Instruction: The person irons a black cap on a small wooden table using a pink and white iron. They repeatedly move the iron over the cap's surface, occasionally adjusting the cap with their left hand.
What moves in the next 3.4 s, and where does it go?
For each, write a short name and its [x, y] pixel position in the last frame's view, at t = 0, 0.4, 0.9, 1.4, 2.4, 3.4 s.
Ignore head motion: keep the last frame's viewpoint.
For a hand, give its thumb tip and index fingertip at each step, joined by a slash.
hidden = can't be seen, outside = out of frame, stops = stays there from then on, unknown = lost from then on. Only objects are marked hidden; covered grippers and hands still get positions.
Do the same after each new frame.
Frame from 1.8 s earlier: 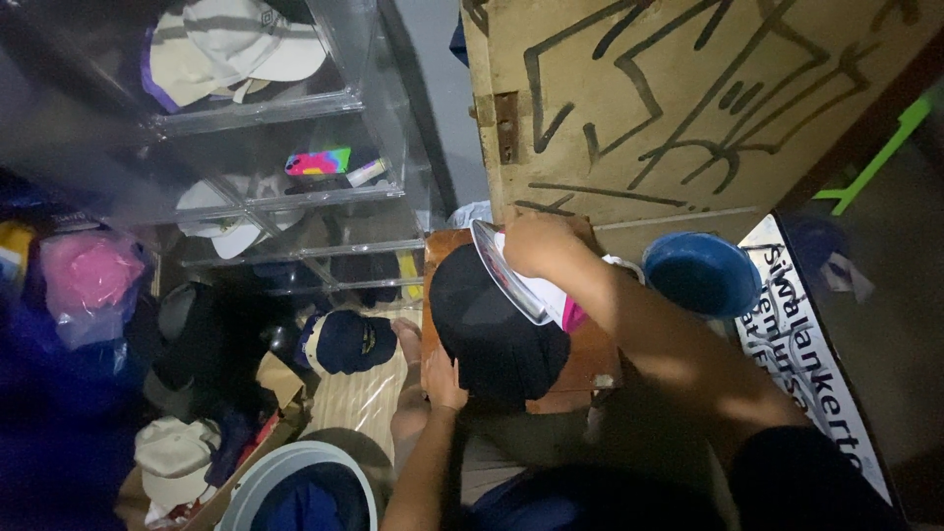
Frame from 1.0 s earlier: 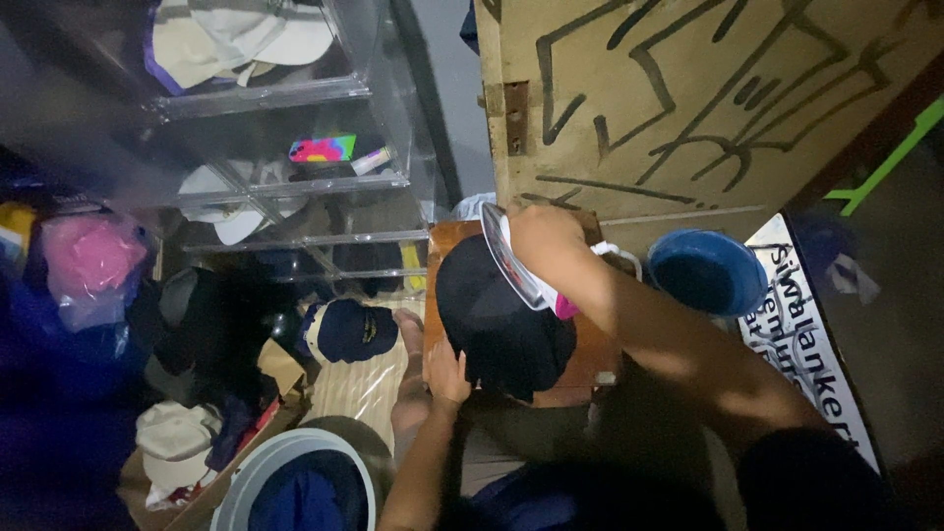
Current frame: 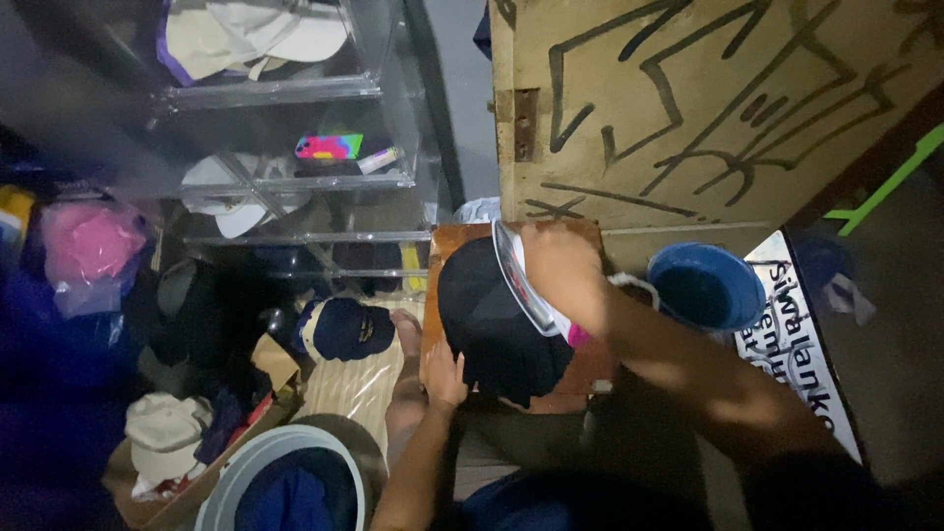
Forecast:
pink and white iron: [537, 283] [548, 305] [545, 296] [536, 276] [558, 311] [585, 348]
left hand: [459, 348]/[448, 331] [460, 351]/[451, 335] [461, 351]/[455, 336] [463, 352]/[453, 331] [466, 352]/[453, 332] [443, 261]/[452, 236]
right hand: [537, 243]/[538, 247] [549, 267]/[547, 265] [544, 260]/[549, 254] [531, 228]/[538, 237] [566, 268]/[562, 275] [605, 320]/[600, 310]

